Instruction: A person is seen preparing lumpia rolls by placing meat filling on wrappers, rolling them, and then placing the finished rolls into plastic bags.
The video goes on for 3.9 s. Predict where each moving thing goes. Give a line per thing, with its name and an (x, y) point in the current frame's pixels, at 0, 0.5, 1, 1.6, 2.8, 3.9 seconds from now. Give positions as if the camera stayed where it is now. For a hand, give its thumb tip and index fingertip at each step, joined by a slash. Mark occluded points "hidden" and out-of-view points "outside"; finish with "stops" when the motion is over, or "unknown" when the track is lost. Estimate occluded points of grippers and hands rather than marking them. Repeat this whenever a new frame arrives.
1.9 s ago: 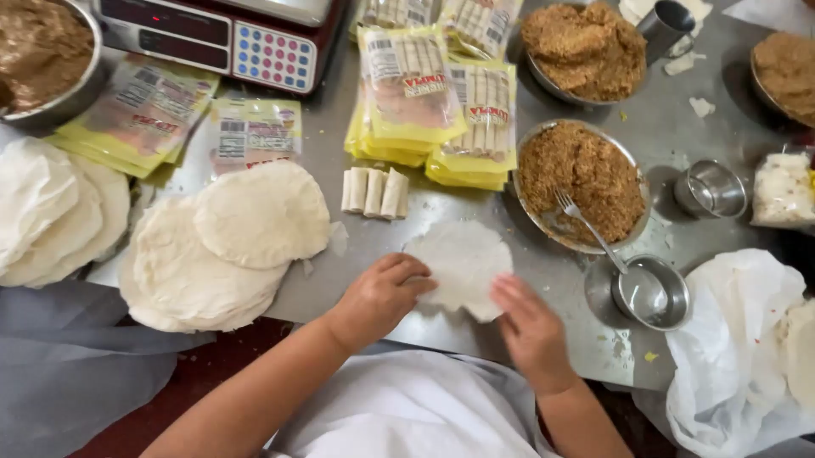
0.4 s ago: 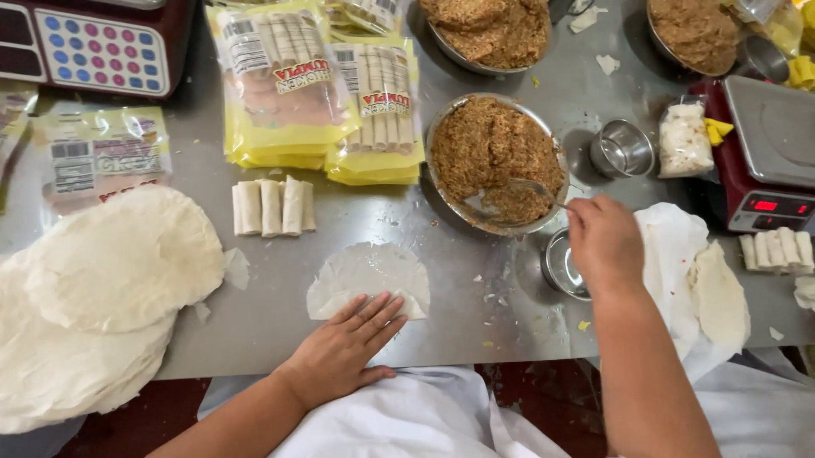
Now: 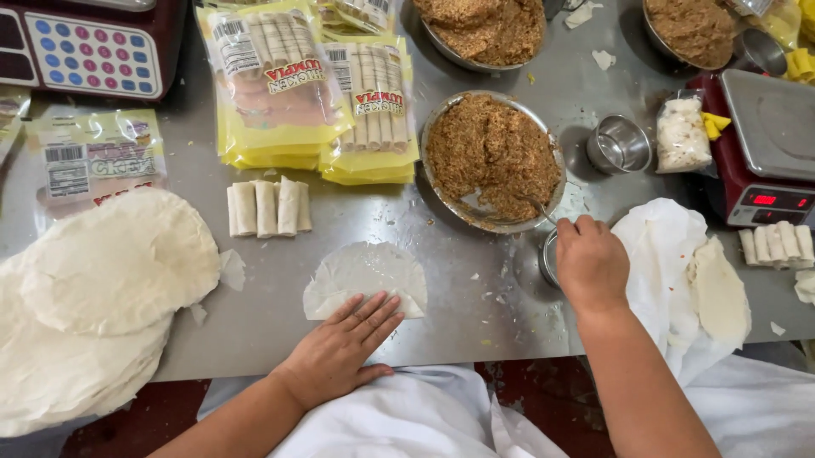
metal fork: (541, 211) (502, 228) (398, 302) (447, 286) (493, 203) (493, 203)
left hand: (394, 370)/(403, 313) (395, 370)/(397, 317) (381, 357)/(373, 326) (374, 354)/(370, 330) (350, 310)/(345, 287) (377, 320)/(381, 305)
right hand: (576, 234)/(568, 236) (518, 236)/(516, 230) (419, 315)/(416, 307) (454, 291)/(451, 287) (381, 324)/(369, 300) (383, 315)/(372, 277)

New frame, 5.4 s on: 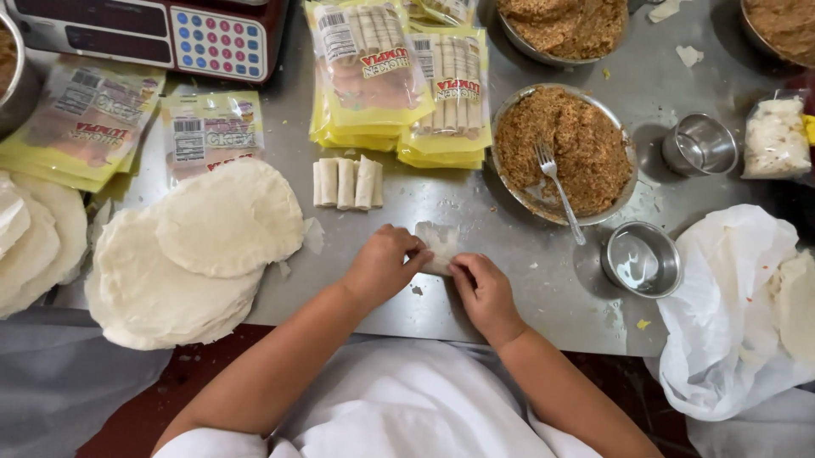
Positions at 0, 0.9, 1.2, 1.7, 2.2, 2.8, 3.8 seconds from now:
thin lumpia wrapper / roll: (437, 251) (441, 246) (439, 246) (437, 234) (446, 239) (359, 266) (316, 228)
left hand: (428, 253)/(422, 254) (440, 245)/(437, 234) (433, 252)/(443, 240) (427, 238)/(431, 219) (427, 246)/(428, 236) (369, 279)/(376, 273) (310, 231)/(316, 222)
right hand: (451, 267)/(451, 265) (446, 240)/(442, 241) (449, 244)/(446, 235) (448, 242)/(445, 220) (447, 239)/(443, 237) (381, 199)/(359, 174) (375, 194)/(370, 172)

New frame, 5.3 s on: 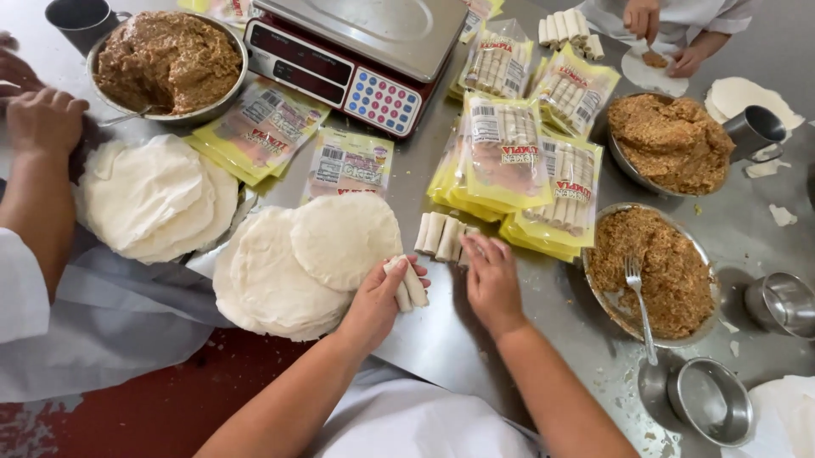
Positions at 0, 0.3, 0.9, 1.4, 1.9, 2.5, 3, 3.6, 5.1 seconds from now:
thin lumpia wrapper / roll: (399, 286) (392, 283) (422, 275) (424, 272) (400, 277) (384, 280) (395, 281) (387, 284) (406, 279)
bunch of white lumpia rolls: (407, 282) (401, 280) (438, 271) (437, 268) (413, 270) (397, 275) (417, 275) (406, 279) (427, 270)
left hand: (400, 261)/(412, 260) (395, 257)/(405, 252) (430, 250)/(441, 243) (429, 251)/(438, 243) (435, 261)/(433, 252) (425, 266)/(421, 252) (437, 275)/(434, 260) (428, 272)/(421, 265) (439, 246)/(437, 253)
right hand: (471, 262)/(459, 238) (484, 259)/(467, 240) (456, 280)/(463, 250) (439, 286)/(450, 247) (421, 286)/(422, 256) (465, 244)/(456, 228) (443, 282)/(445, 254) (427, 289)/(423, 257) (461, 275)/(458, 245)

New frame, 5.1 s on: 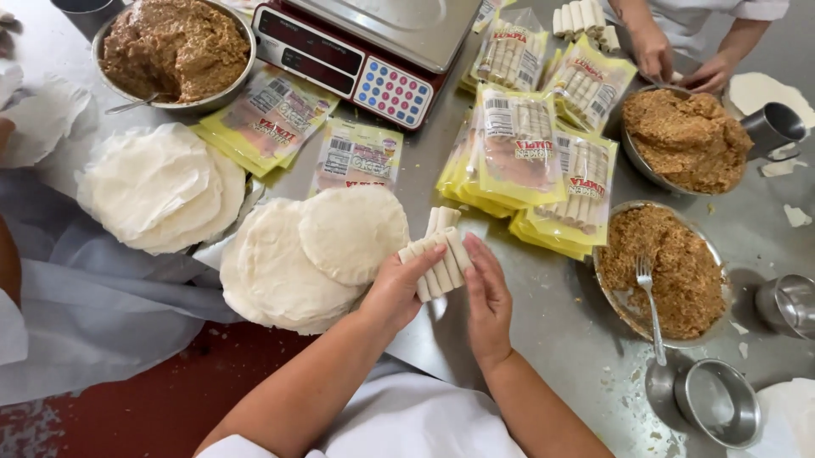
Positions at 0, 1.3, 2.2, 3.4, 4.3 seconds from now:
bunch of white lumpia rolls: (436, 265) (521, 327) (580, 359) (542, 342) (502, 356)
yellow-edged clear lumpia bag: (358, 163) (340, 125) (451, 282) (453, 288) (463, 279)
left hand: (449, 241)/(447, 248) (315, 95)/(308, 124) (446, 305)/(400, 248) (488, 330)/(470, 338) (493, 316)/(511, 298)
right hand: (471, 270)/(468, 241) (517, 351)/(547, 311) (572, 378)/(607, 352) (533, 364)/(572, 330) (493, 380)/(518, 333)

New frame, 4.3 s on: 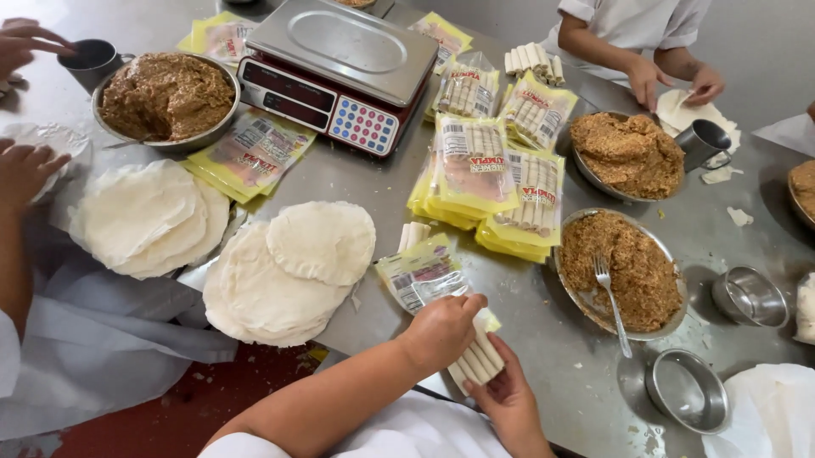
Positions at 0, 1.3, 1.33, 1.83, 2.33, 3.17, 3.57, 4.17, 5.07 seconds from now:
bunch of white lumpia rolls: (475, 360) (510, 302) (509, 299) (598, 271) (628, 283) (514, 296) (472, 301) (336, 295) (451, 285)
yellow-edged clear lumpia bag: (436, 290) (499, 281) (499, 278) (592, 256) (616, 287) (557, 334) (480, 333) (357, 316) (452, 313)
single white lumpia roll: hidden hidden hidden hidden hidden hidden hidden (425, 249) (659, 353)
left hand: (465, 324)/(480, 304) (518, 352)/(549, 347) (520, 357)/(556, 354) (558, 328)/(577, 313) (575, 374)/(614, 389) (536, 410)/(554, 318) (445, 294)/(453, 276) (306, 290)/(332, 276) (428, 274)/(449, 271)
right hand: (467, 383)/(489, 338) (524, 323)/(535, 290) (528, 322)/(540, 291) (560, 294)/(634, 267) (673, 308)/(647, 265) unknown

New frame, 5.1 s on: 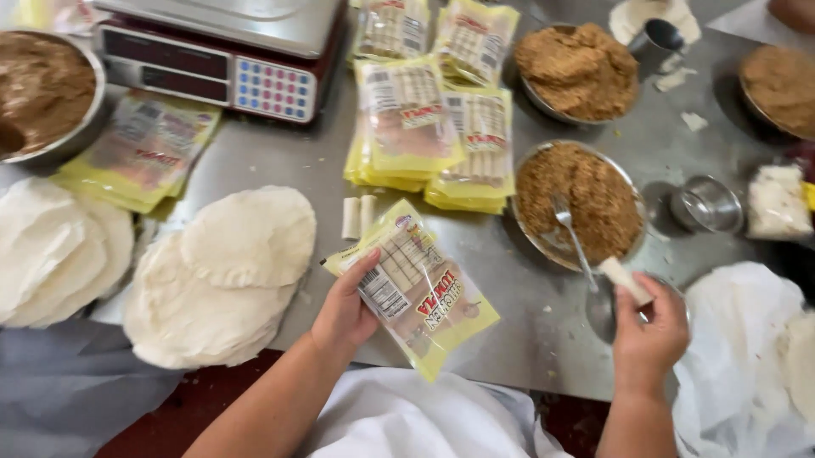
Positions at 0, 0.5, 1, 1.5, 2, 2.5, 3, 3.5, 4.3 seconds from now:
bunch of white lumpia rolls: (405, 258) (445, 256) (442, 260) (448, 292) (494, 286) (492, 289) (490, 283) (494, 284) (491, 106)
yellow-edged clear lumpia bag: (411, 288) (449, 290) (454, 277) (462, 297) (490, 318) (494, 318) (490, 315) (513, 312) (483, 131)
single white lumpia roll: (625, 281) (672, 300) (518, 317) (512, 314) hidden hidden hidden hidden hidden
left hand: (377, 253)/(401, 243) (415, 247)/(438, 240) (407, 266)/(437, 245) (405, 319)/(434, 299) (462, 278)/(480, 246) (480, 271)/(484, 248) (482, 261)/(486, 252) (403, 272)/(412, 255) (377, 156)/(396, 121)
right hand: (621, 289)/(634, 275) (677, 316)/(684, 303) (542, 344)/(537, 311) (534, 318)/(522, 281) (499, 351)/(495, 292) (484, 349)/(475, 324) (472, 331)/(455, 330) (550, 369)/(492, 298) (464, 194)/(466, 163)

